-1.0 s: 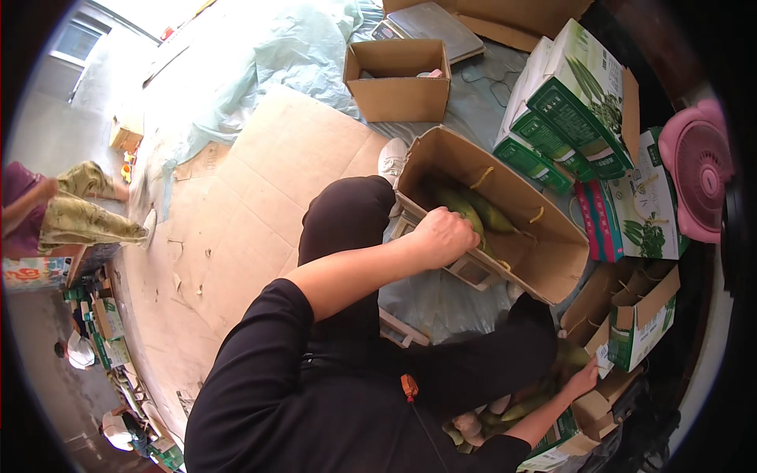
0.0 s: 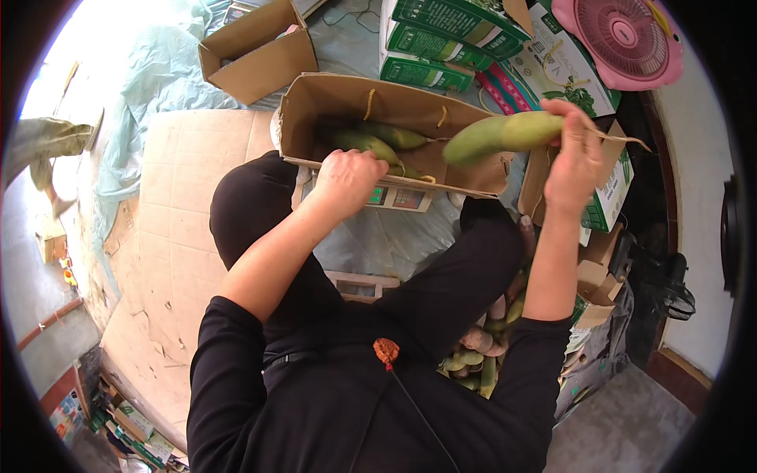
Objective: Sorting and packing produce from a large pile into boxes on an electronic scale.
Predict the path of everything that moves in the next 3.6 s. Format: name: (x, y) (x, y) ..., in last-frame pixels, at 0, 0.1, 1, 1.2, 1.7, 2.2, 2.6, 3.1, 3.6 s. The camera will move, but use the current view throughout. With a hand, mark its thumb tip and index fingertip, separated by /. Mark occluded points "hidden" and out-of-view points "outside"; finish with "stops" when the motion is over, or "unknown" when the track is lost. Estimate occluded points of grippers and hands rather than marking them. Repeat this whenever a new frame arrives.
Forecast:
long green radish with thin root: (503, 135) (486, 140) (410, 145) stops
plump yellow-green radish: hidden hidden (498, 264) (498, 264) (498, 264) (498, 264) (517, 251) (551, 131) (468, 152)
right hand: (574, 110)/(554, 104) (547, 115)/(532, 112) (530, 245)/(532, 240) (488, 288)/(492, 286) (472, 269)/(475, 272) (476, 260)/(480, 260) (499, 265)/(502, 260) (533, 187)/(554, 142) (512, 172)/(526, 146)

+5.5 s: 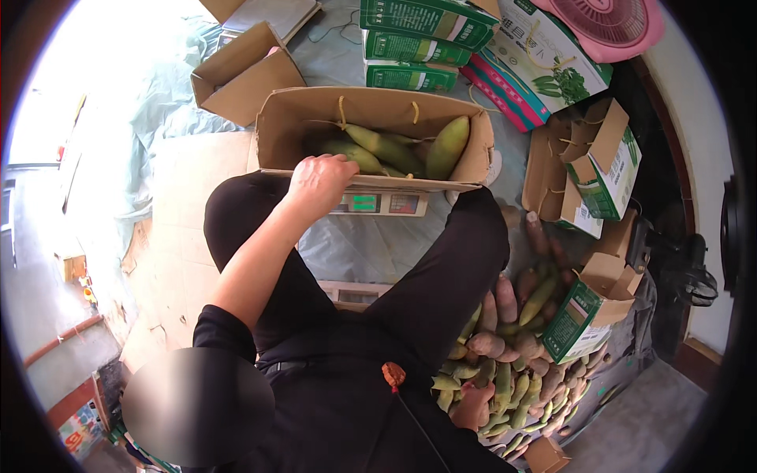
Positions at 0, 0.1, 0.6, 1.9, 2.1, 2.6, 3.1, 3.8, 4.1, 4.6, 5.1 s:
long green radish: (484, 374) (486, 372) (527, 317) (344, 140) stops
dull grey-green radish: hidden hidden hidden hidden hidden (441, 349) (437, 347) (491, 292) (518, 259) (370, 110) (338, 164)
left hand: (341, 179)/(345, 174) (343, 181)/(348, 171) (286, 128)/(280, 92) (274, 134)/(268, 104) (260, 133)/(257, 103) (244, 121)/(237, 96) (237, 115)/(229, 91) (260, 129)/(249, 99) (269, 130)/(255, 99) stops
right hand: (493, 378)/(485, 377) (494, 378)/(486, 374) (528, 344)/(525, 336) (524, 156)/(519, 143) (540, 227)/(539, 219) (450, 323)/(452, 321) (451, 346)/(454, 337) (454, 339)/(468, 321) (508, 277)/(527, 254) (370, 141)/(373, 98) (459, 141)/(460, 118)

